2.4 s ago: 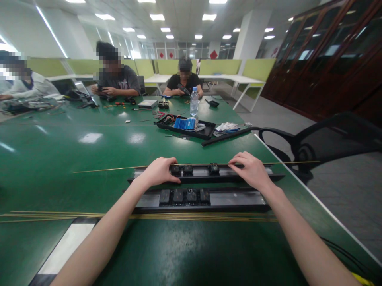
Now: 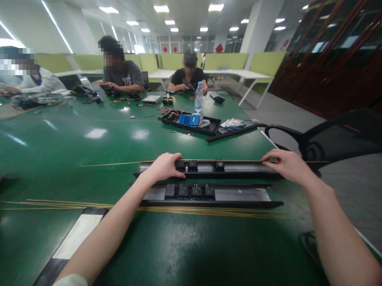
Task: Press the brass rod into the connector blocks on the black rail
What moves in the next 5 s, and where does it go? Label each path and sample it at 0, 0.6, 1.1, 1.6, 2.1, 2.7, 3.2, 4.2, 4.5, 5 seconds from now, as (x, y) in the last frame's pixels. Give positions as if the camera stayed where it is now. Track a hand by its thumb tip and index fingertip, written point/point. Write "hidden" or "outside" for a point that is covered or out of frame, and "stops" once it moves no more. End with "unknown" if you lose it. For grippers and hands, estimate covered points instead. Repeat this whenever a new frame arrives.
right hand: (262, 161)/(263, 162) (269, 162)/(268, 162) (279, 162)/(277, 162) (282, 155)/(276, 151) (266, 154)/(261, 151) (262, 154)/(257, 152) (233, 162)/(228, 160) (226, 161)/(222, 162) stops

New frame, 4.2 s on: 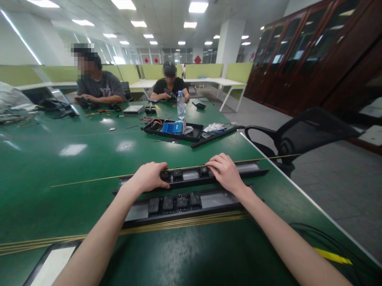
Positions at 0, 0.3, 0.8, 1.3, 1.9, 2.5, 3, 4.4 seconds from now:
right hand: (209, 165)/(205, 167) (209, 165)/(205, 167) (209, 165)/(204, 168) (209, 165)/(205, 166) (209, 165)/(206, 167) (211, 165)/(211, 166) (214, 165)/(214, 167) (220, 164)/(221, 166)

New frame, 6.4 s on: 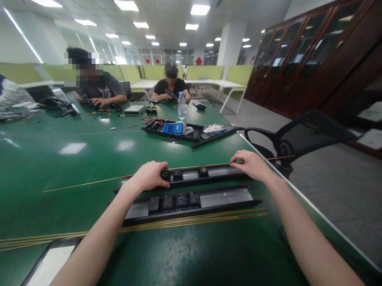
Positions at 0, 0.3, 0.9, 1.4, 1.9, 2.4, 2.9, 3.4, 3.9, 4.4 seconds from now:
right hand: (231, 163)/(232, 165) (235, 163)/(236, 164) (239, 158)/(238, 160) (241, 153)/(235, 156) (234, 157)/(231, 155) (225, 159)/(219, 153) (216, 163)/(210, 160) (216, 166)/(210, 162) (219, 164)/(213, 161) (220, 164)/(214, 160)

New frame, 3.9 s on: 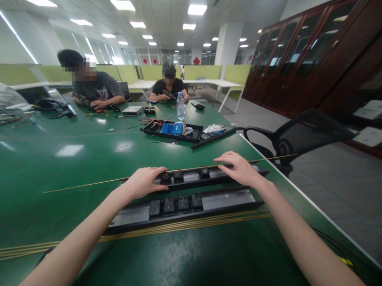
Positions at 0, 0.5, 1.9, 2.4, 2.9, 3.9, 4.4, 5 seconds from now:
right hand: (220, 165)/(214, 162) (221, 165)/(215, 161) (216, 167)/(214, 168) (219, 166)/(219, 168) (223, 165)/(224, 167) (233, 164)/(232, 166) (236, 164)/(234, 165) (237, 163)/(236, 165)

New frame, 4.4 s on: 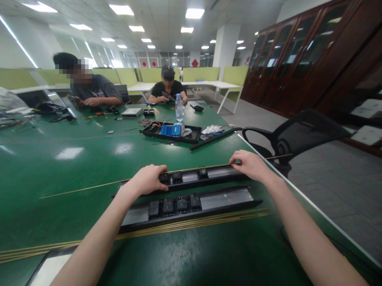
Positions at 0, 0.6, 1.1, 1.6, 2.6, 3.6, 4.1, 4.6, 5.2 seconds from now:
right hand: (234, 163)/(232, 165) (235, 163)/(234, 165) (238, 163)/(237, 164) (240, 163)/(238, 164) (245, 156)/(239, 156) (214, 168)/(206, 160) (212, 169)/(204, 165) stops

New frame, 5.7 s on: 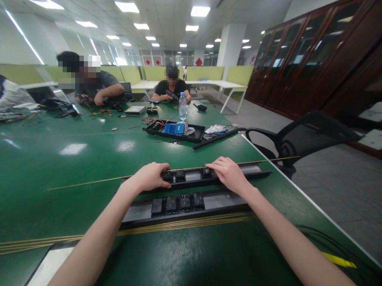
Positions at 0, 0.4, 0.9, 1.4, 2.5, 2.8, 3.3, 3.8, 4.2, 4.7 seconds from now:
right hand: (215, 169)/(206, 166) (215, 168)/(209, 166) (217, 167)/(212, 166) (220, 167)/(216, 166) (224, 166)/(222, 166) (226, 165)/(223, 166) (228, 165)/(225, 166) (230, 164)/(228, 166) (233, 164)/(232, 165) (235, 164)/(233, 164)

